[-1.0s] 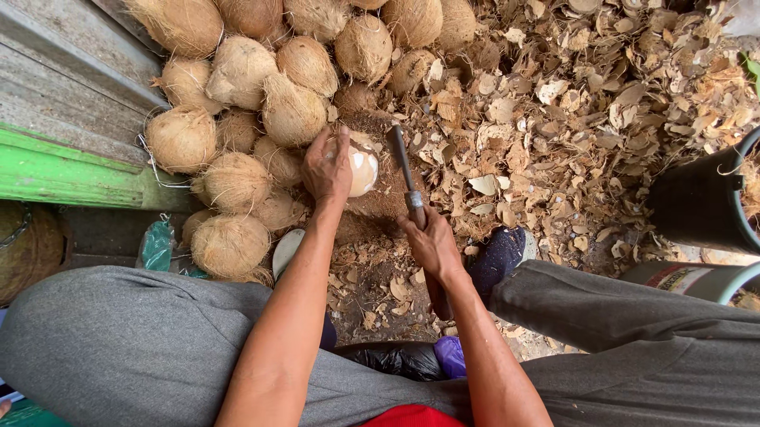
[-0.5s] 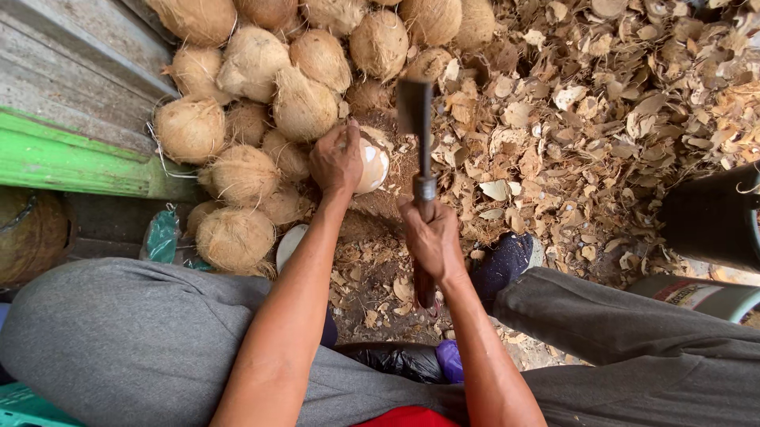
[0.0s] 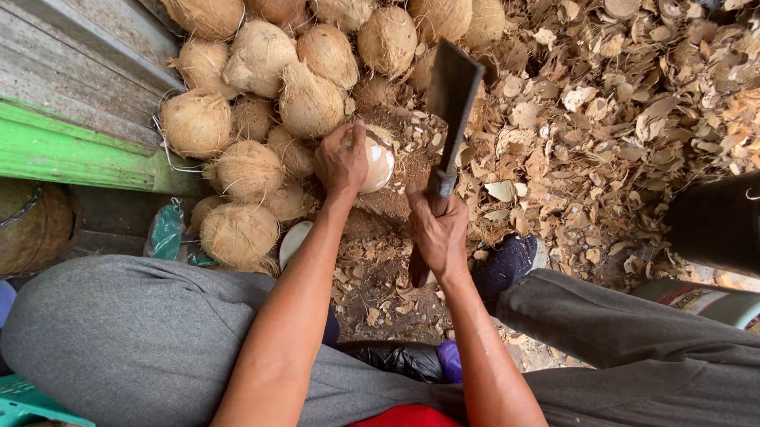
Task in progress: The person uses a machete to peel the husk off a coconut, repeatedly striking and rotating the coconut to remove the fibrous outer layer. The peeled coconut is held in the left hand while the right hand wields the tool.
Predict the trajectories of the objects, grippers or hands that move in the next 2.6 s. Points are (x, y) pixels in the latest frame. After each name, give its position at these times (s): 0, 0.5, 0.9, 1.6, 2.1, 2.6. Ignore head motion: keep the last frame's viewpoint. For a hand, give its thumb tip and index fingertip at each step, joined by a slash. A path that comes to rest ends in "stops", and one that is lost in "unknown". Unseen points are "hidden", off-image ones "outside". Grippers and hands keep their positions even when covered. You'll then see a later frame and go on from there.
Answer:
machete with wooden handle: (444, 178) (411, 192) (403, 192) (421, 195) (414, 195) (404, 204)
right hand: (407, 202)/(413, 222) (395, 202)/(405, 222) (392, 207)/(403, 227) (405, 207)/(416, 227) (398, 211)/(409, 232) (390, 221)/(398, 236)

